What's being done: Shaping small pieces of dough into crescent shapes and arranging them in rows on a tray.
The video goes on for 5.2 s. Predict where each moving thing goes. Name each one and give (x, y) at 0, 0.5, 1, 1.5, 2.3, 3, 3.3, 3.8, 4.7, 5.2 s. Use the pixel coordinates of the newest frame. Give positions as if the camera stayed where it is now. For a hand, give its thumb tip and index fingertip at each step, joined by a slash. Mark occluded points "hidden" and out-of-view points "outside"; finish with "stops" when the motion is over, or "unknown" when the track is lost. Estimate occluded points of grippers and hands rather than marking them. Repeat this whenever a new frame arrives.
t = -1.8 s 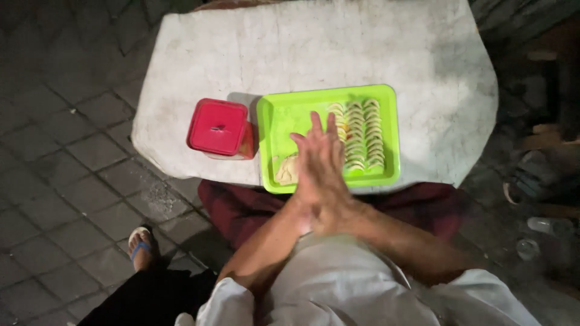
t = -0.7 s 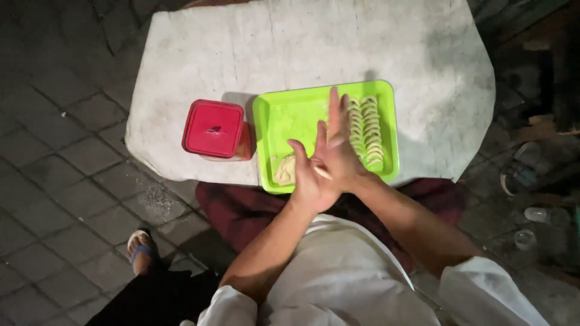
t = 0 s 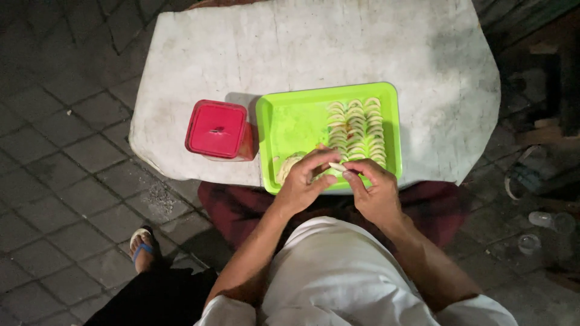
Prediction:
small tapered strip of dough: (336, 167) (337, 174) (339, 178) (336, 189) (328, 175) (341, 173) (340, 173) (338, 164) stops
left hand: (337, 180)/(338, 154) (333, 176)/(339, 169) (331, 177)/(335, 166) (342, 171)/(345, 147) (284, 149)/(322, 128) (339, 175)/(343, 170) (336, 172)/(335, 170) (320, 172)/(320, 170) (338, 173)/(332, 166) (293, 186)/(286, 156)
right hand: (343, 172)/(343, 165) (347, 181)/(343, 172) (349, 181)/(346, 173) (386, 154)/(375, 127) (349, 141)/(339, 131) (347, 176)/(344, 169) (348, 176)/(346, 169) (350, 163)/(346, 162) (348, 172)/(350, 174) (311, 174)/(310, 172)

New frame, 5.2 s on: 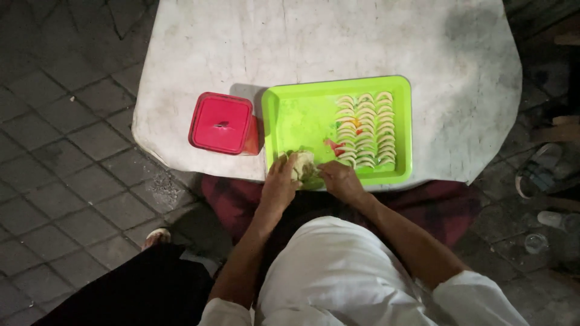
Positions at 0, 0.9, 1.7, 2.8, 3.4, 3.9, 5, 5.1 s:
small pinch of pale dough: hidden (308, 161) (311, 171) (229, 135) stops
left hand: (299, 182)/(293, 152) (297, 174)/(297, 156) (313, 173)/(313, 167) (271, 170)/(273, 162) (305, 181)/(308, 176) (215, 136)/(213, 135) (294, 169)/(297, 164) (257, 159)/(257, 153)
right hand: (318, 171)/(317, 169) (305, 162)/(307, 161) (315, 170)/(315, 171) (308, 162)/(310, 161) (308, 180)/(300, 181) (296, 161)/(292, 159) (307, 160)/(299, 162) (312, 157)/(306, 157)

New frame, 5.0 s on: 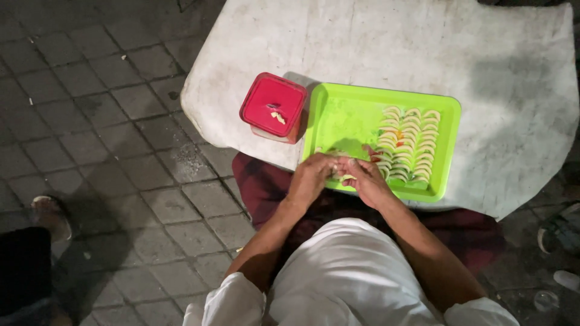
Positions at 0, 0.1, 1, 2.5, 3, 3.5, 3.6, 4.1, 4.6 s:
small pinch of pale dough: (281, 119) (281, 119) (282, 121) (345, 190) (382, 179) (383, 171) (385, 167) (389, 173) (393, 167)
left hand: (337, 164)/(342, 160) (304, 147)/(305, 141) (281, 127)/(286, 117) (337, 184)/(344, 185) (375, 183)/(375, 176) (377, 167)/(375, 170) (379, 166)/(376, 169) (385, 170)/(390, 171) (390, 170)/(397, 154)
right hand: (348, 160)/(338, 160) (353, 158)/(346, 157) (372, 165)/(367, 164) (350, 188)/(351, 185) (388, 175)/(381, 177) (382, 168)/(380, 166) (387, 164)/(381, 173) (397, 156)/(381, 175) (395, 167)/(387, 167)

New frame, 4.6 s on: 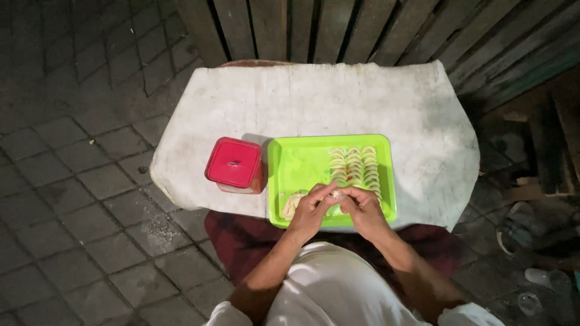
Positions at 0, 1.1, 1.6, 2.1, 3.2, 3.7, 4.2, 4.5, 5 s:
left hand: (334, 197)/(337, 183) (338, 187)/(339, 190) (337, 195)/(335, 192) (335, 192)/(334, 191) (337, 200)/(336, 199) (338, 200)/(341, 200) (340, 204)/(341, 195) (335, 200)/(338, 199) (336, 197)/(334, 199)
right hand: (338, 194)/(333, 195) (350, 189)/(345, 183) (338, 196)/(340, 196) (342, 194)/(340, 189) (345, 201)/(342, 199) (350, 196)/(346, 195) (344, 202)/(340, 205) (344, 200)/(349, 197) (342, 203)/(343, 201)

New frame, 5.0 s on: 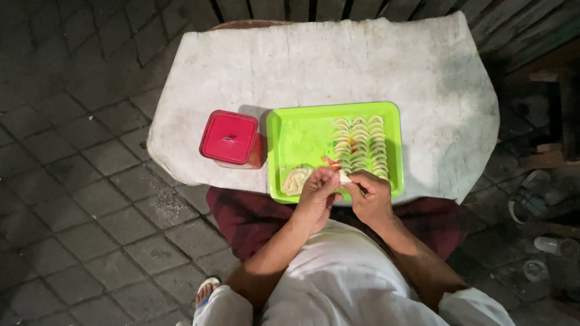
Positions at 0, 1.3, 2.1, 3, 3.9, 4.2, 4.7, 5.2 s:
left hand: (337, 174)/(335, 176) (335, 179)/(338, 179) (340, 180)/(336, 173) (338, 179)/(335, 178) (336, 175)/(336, 170) (338, 178)/(335, 172) (340, 177)/(338, 164) (339, 180)/(338, 170)
right hand: (344, 180)/(346, 178) (344, 179)/(343, 172) (340, 178)/(338, 176) (348, 179)/(342, 178) (344, 175)/(338, 169) (340, 176)/(340, 168) (346, 171)/(339, 176) (341, 178)/(339, 174)

